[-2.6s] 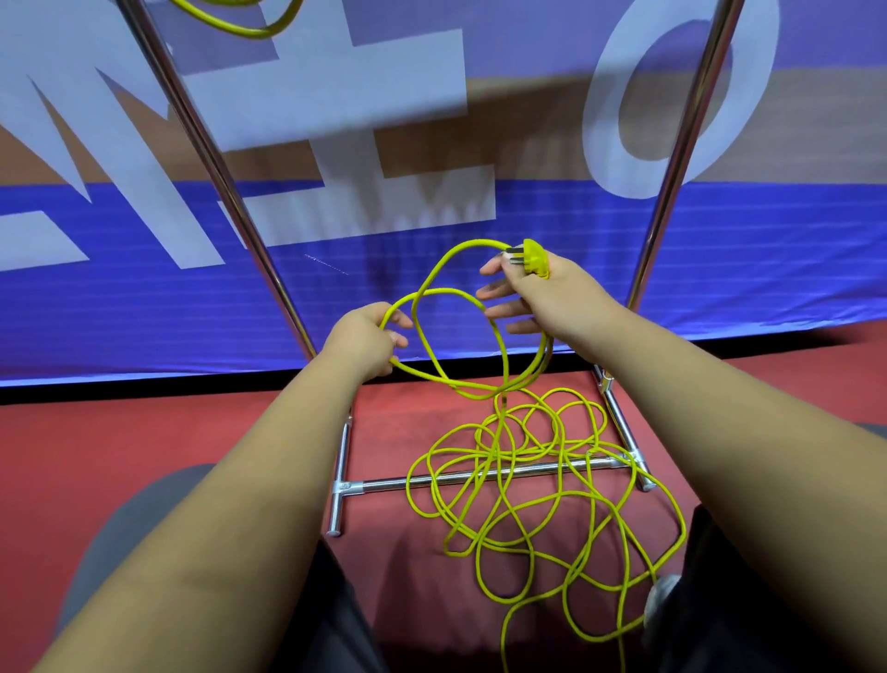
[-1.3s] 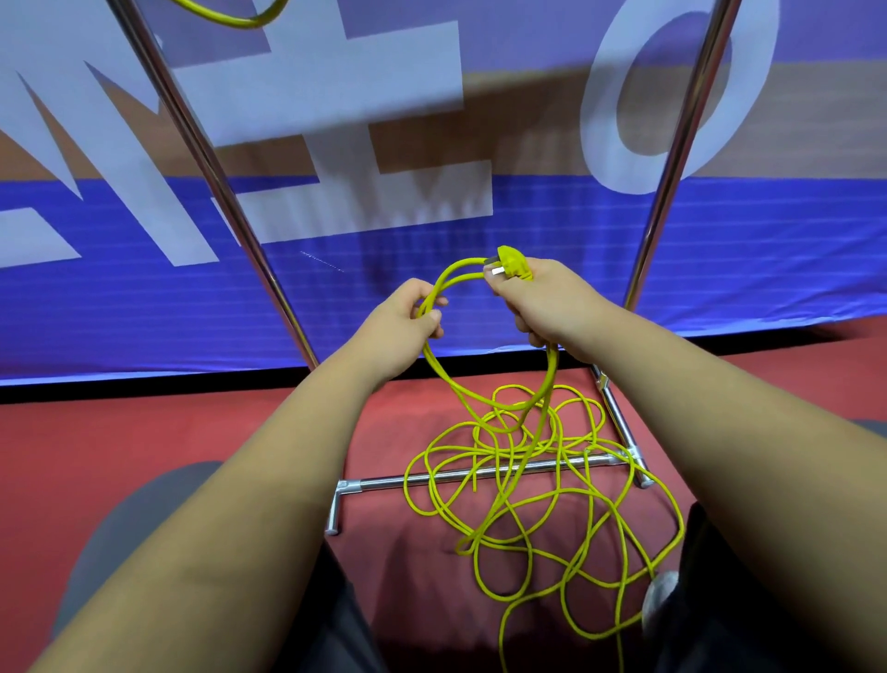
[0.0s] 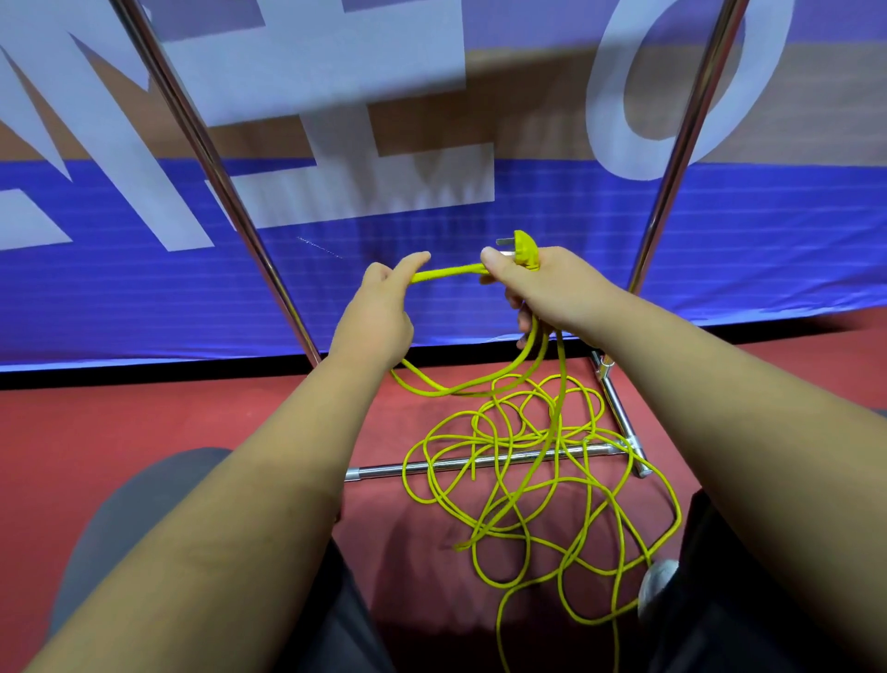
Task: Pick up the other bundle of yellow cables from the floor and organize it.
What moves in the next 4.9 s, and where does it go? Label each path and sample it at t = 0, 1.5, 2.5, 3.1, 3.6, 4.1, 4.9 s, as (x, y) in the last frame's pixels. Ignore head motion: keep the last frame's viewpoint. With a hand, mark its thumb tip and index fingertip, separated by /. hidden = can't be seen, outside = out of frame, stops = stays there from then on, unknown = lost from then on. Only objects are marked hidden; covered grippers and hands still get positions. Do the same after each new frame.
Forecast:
long yellow power cable with plug: (516, 441) (529, 428) (519, 434) (512, 436) (514, 435) (512, 436) (512, 443)
left hand: (386, 312)/(423, 255) (506, 458)/(493, 437) (458, 334)/(465, 328) (438, 317)/(402, 297) (412, 291)/(415, 298) (410, 285)/(421, 302) (471, 412)/(487, 402)
right hand: (485, 248)/(483, 287) (535, 205)/(532, 233) (514, 242)/(498, 267) (493, 247)/(474, 273) (511, 276)/(503, 290) (486, 287)/(498, 283) (507, 257)/(506, 265)

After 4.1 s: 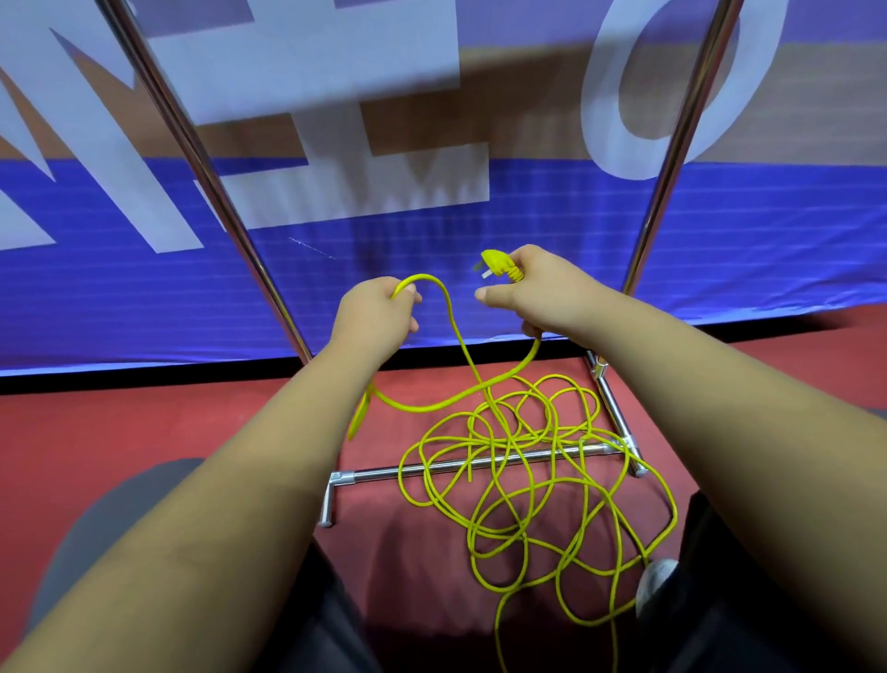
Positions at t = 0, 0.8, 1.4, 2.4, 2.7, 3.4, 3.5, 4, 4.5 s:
left hand: (405, 286)/(417, 303) (468, 415)/(484, 404) (452, 307)/(467, 312) (418, 376)/(435, 365) (406, 371)/(409, 373) (449, 309)/(454, 299) (445, 302)/(451, 291) (421, 307)/(401, 285) (413, 292)/(411, 289)
right hand: (482, 288)/(494, 284) (503, 257)/(502, 265) (550, 281)/(560, 294) (561, 174)/(526, 176) (597, 183)/(565, 183) (539, 252)/(532, 247) (545, 279)/(543, 271) (501, 329)/(527, 358) (479, 332)/(460, 335)

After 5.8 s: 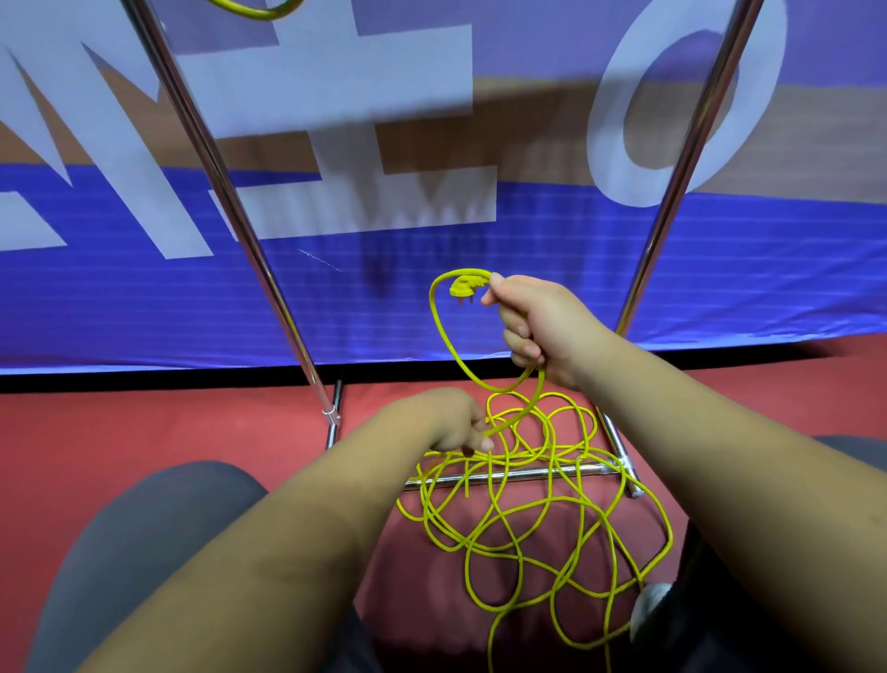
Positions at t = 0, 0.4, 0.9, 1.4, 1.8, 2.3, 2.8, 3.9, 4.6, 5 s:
long yellow power cable with plug: (513, 458) (512, 455) (512, 457) (505, 460) (503, 461) (504, 458) (509, 457) (510, 458) (495, 456) (495, 454)
left hand: (491, 443)/(474, 438) (409, 450)/(393, 452) (385, 423)/(379, 417) (420, 331)/(429, 323) (438, 320)/(449, 316) (451, 306)/(450, 309) (461, 357)/(473, 367) (415, 429)/(410, 430) (418, 335)/(438, 332) (452, 337)/(452, 338)
right hand: (496, 278)/(487, 304) (529, 268)/(518, 288) (529, 276)/(529, 300) (491, 316)/(490, 322) (477, 313)/(480, 343) (475, 313)/(476, 334) (488, 307)/(483, 327) (528, 245)/(508, 264) (484, 323)/(486, 349) (494, 316)/(491, 331)

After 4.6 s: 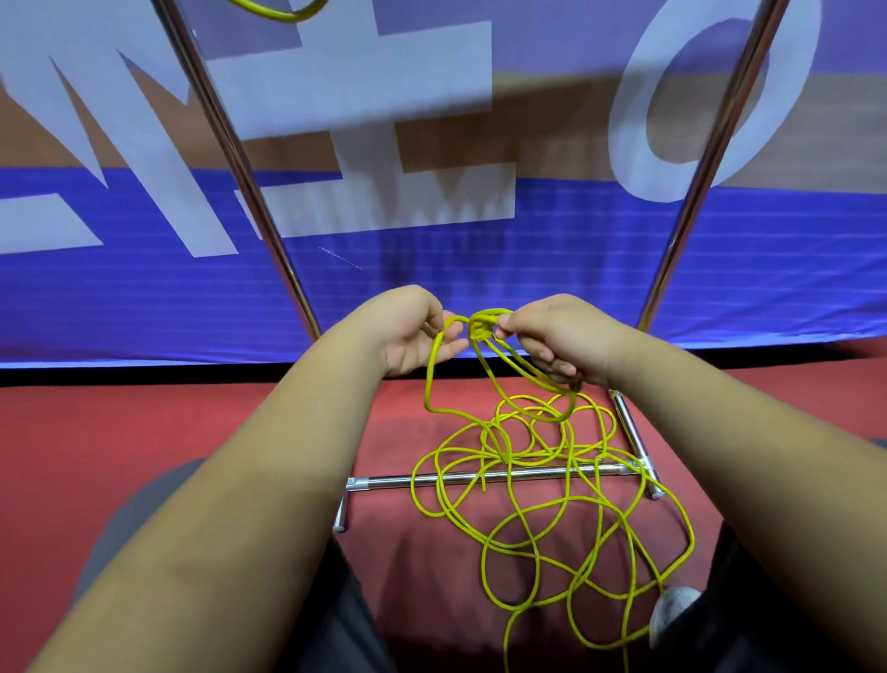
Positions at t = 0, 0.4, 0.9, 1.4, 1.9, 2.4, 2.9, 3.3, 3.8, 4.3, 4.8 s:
long yellow power cable with plug: (513, 452) (512, 450) (515, 451) (519, 453) (519, 453) (519, 452) (520, 453) (524, 453) (534, 448) (519, 453) (509, 451)
left hand: (436, 331)/(456, 329) (470, 333)/(470, 334) (441, 386)/(478, 374) (458, 332)/(457, 335) (480, 312)/(488, 310) (486, 295)/(486, 297) (481, 364)/(481, 380) (503, 463)/(497, 420) (479, 452)/(464, 457) (468, 327)/(471, 336) (453, 287)/(457, 301)
right hand: (502, 319)/(504, 345) (512, 313)/(509, 327) (537, 277)/(531, 294) (537, 281)/(532, 297) (510, 308)/(513, 325) (506, 308)/(499, 327) (518, 291)/(517, 316) (542, 278)/(539, 291) (556, 254)/(531, 263) (511, 326)/(502, 343) (486, 328)/(471, 334)

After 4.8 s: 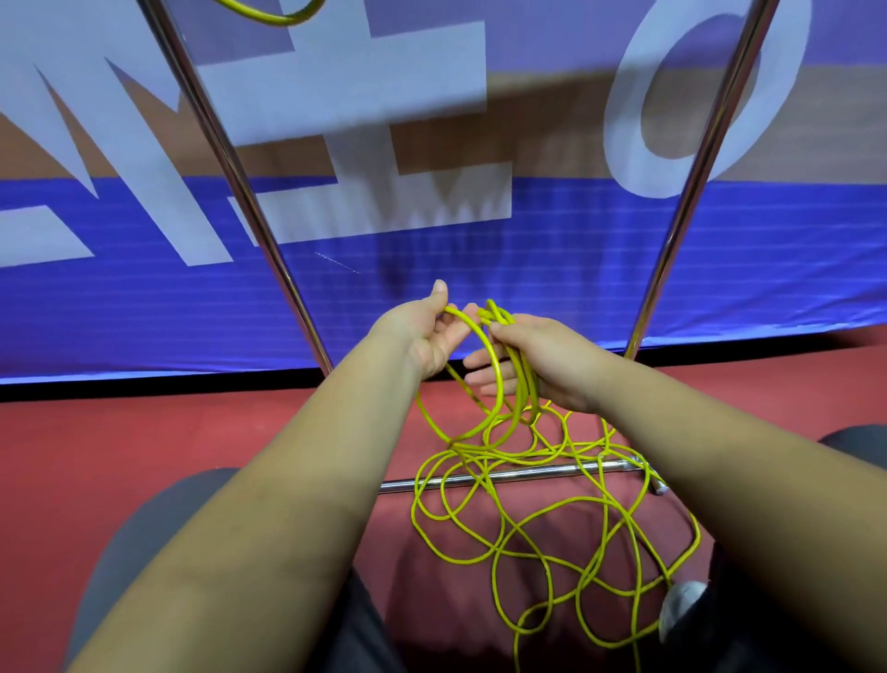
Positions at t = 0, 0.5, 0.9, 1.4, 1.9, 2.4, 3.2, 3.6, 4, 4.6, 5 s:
long yellow power cable with plug: (516, 452) (523, 430) (526, 416) (535, 413) (539, 406) (541, 431) (540, 423) (541, 420) (542, 411) stops
left hand: (454, 289)/(458, 303) (482, 367)/(491, 372) (506, 403)/(506, 393) (453, 475)/(469, 481) (450, 422)/(448, 413) (520, 350)/(479, 326) (473, 324)/(458, 330) (484, 327)/(485, 350) (501, 422)/(509, 427) (555, 379)/(539, 393) (546, 389)/(536, 388)
right hand: (488, 329)/(474, 336) (516, 298)/(511, 308) (541, 259)/(532, 278) (577, 229)/(571, 243) (554, 261)/(546, 268) (502, 279)/(512, 310) (511, 271)/(515, 298) (507, 272)/(507, 295) (531, 252)/(524, 275) (526, 264)/(515, 283) (521, 265)/(512, 284)

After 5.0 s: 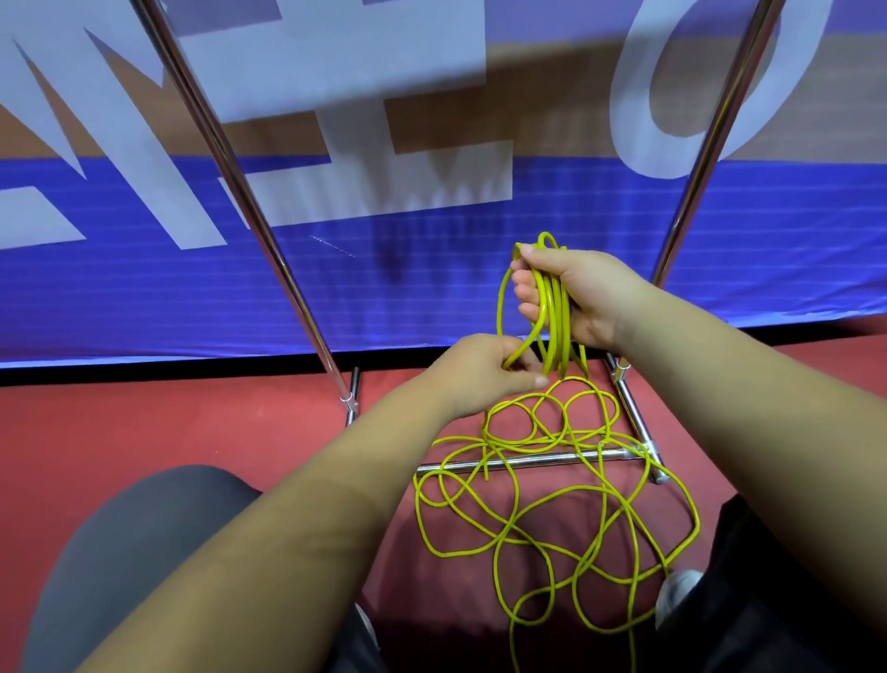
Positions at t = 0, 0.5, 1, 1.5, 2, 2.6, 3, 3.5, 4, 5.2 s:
left hand: (543, 377)/(533, 377) (515, 374)/(496, 340) (515, 344)/(496, 342) (510, 341)/(514, 360) (502, 364)/(524, 389) (481, 445)/(482, 445) (441, 379)/(438, 389) (441, 267)/(443, 265) (413, 296)/(447, 299) (469, 281)/(491, 276)
right hand: (518, 249)/(510, 268) (531, 223)/(538, 253) (528, 252)/(521, 262) (522, 254)/(520, 271) (538, 221)/(537, 247) (570, 203)/(569, 227) (585, 184)/(580, 212) (522, 273)/(525, 295) (503, 306)/(534, 311) (512, 307)/(507, 313)

